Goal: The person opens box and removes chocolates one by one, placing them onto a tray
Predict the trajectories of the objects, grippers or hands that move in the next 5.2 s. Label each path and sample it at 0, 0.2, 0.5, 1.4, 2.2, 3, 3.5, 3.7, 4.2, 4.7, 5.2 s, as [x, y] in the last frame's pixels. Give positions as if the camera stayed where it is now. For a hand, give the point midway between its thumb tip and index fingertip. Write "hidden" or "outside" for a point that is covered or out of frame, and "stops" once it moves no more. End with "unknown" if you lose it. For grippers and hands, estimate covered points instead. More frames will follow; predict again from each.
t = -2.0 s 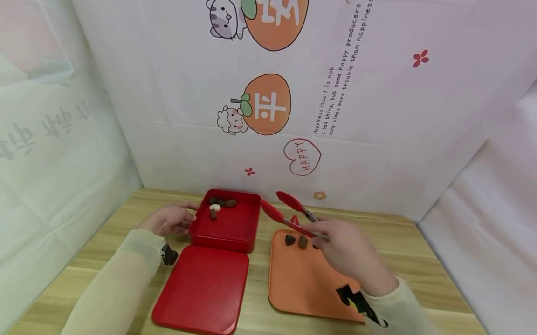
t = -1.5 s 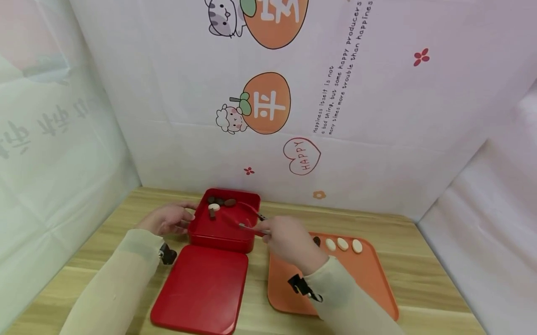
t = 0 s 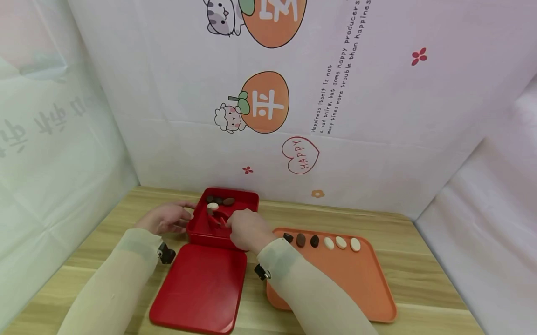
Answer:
red tongs: [223, 221] [223, 220] [226, 219] [281, 206] [324, 244] [325, 268] [329, 265] [320, 264] [318, 269] [313, 251] [265, 222]
square brown chocolate: [211, 213] [211, 213] [211, 211] [251, 187] [286, 220] [286, 250] stops
right hand: [235, 231] [236, 230] [241, 228] [300, 216] [351, 256] [350, 274] [353, 271] [345, 274] [339, 284] [333, 268] [281, 237]

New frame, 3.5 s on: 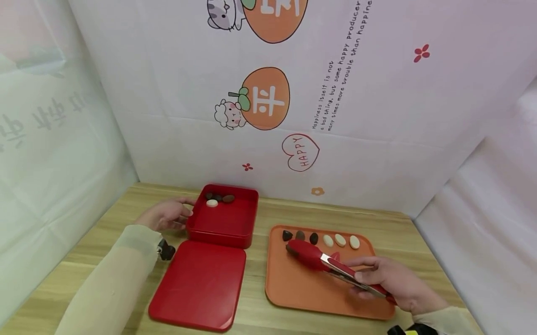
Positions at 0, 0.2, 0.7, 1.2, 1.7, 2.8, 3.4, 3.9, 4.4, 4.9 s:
red tongs: [329, 262] [320, 262] [317, 267] [313, 248] [265, 219] [239, 208] [240, 210] [245, 208] [265, 209] [309, 226]
right hand: [353, 269] [345, 272] [339, 282] [332, 265] [281, 234] [252, 215] [253, 217] [258, 215] [284, 213] [331, 234]

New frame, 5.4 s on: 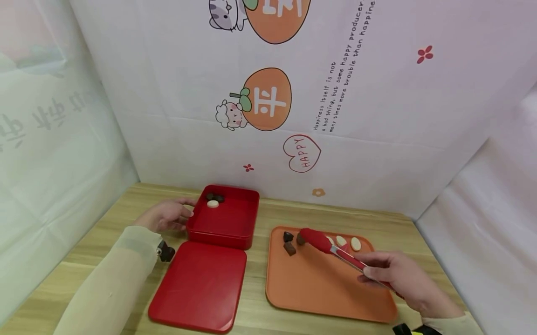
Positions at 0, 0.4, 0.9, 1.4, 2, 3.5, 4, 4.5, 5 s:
red tongs: [336, 250] [337, 263] [330, 266] [337, 249] [287, 224] [230, 209] [226, 212] [226, 210] [233, 208]
right hand: [363, 264] [359, 278] [351, 286] [356, 261] [302, 238] [246, 221] [243, 221] [243, 220] [251, 215]

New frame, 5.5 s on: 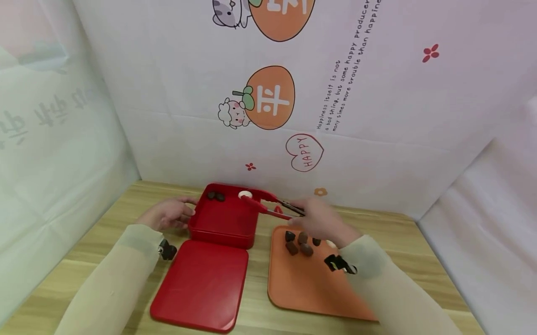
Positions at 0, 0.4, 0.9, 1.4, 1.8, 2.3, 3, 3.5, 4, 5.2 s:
red tongs: [273, 207] [302, 213] [339, 238] [358, 263] [357, 268] [358, 269] [304, 228] [249, 210] [235, 207] [231, 204]
white chocolate: [245, 195] [270, 197] [304, 217] [322, 242] [322, 248] [321, 253] stops
right hand: [292, 213] [321, 222] [360, 248] [379, 277] [379, 283] [380, 283] [321, 235] [268, 222] [254, 218] [245, 216]

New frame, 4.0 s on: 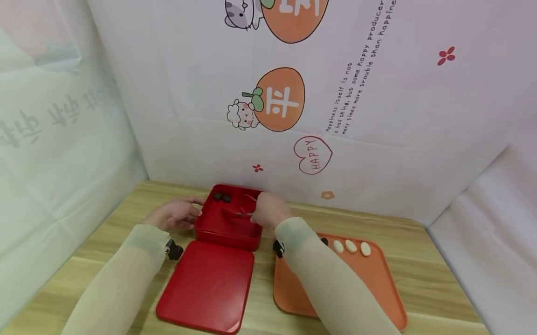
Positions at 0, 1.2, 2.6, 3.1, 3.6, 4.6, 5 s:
red tongs: [243, 208] [238, 206] [263, 203] [320, 224] [364, 254] [379, 283] [379, 282]
oval dark chocolate: [227, 198] [225, 196] [240, 188] [293, 204] [330, 229] [345, 256] [344, 257]
right hand: [261, 219] [252, 217] [280, 214] [338, 237] [384, 270] [400, 304] [400, 302]

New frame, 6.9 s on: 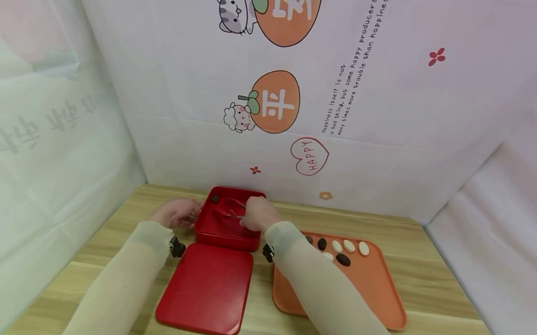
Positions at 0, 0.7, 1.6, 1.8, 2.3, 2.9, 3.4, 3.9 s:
red tongs: [232, 210] [232, 209] [232, 206] [233, 207] [240, 200] [272, 207] [326, 225] [379, 262]
round dark chocolate: [215, 198] [215, 198] [217, 196] [218, 197] [220, 190] [246, 192] [295, 202] [343, 235]
right hand: [251, 223] [247, 222] [245, 221] [246, 221] [256, 213] [289, 222] [345, 238] [398, 280]

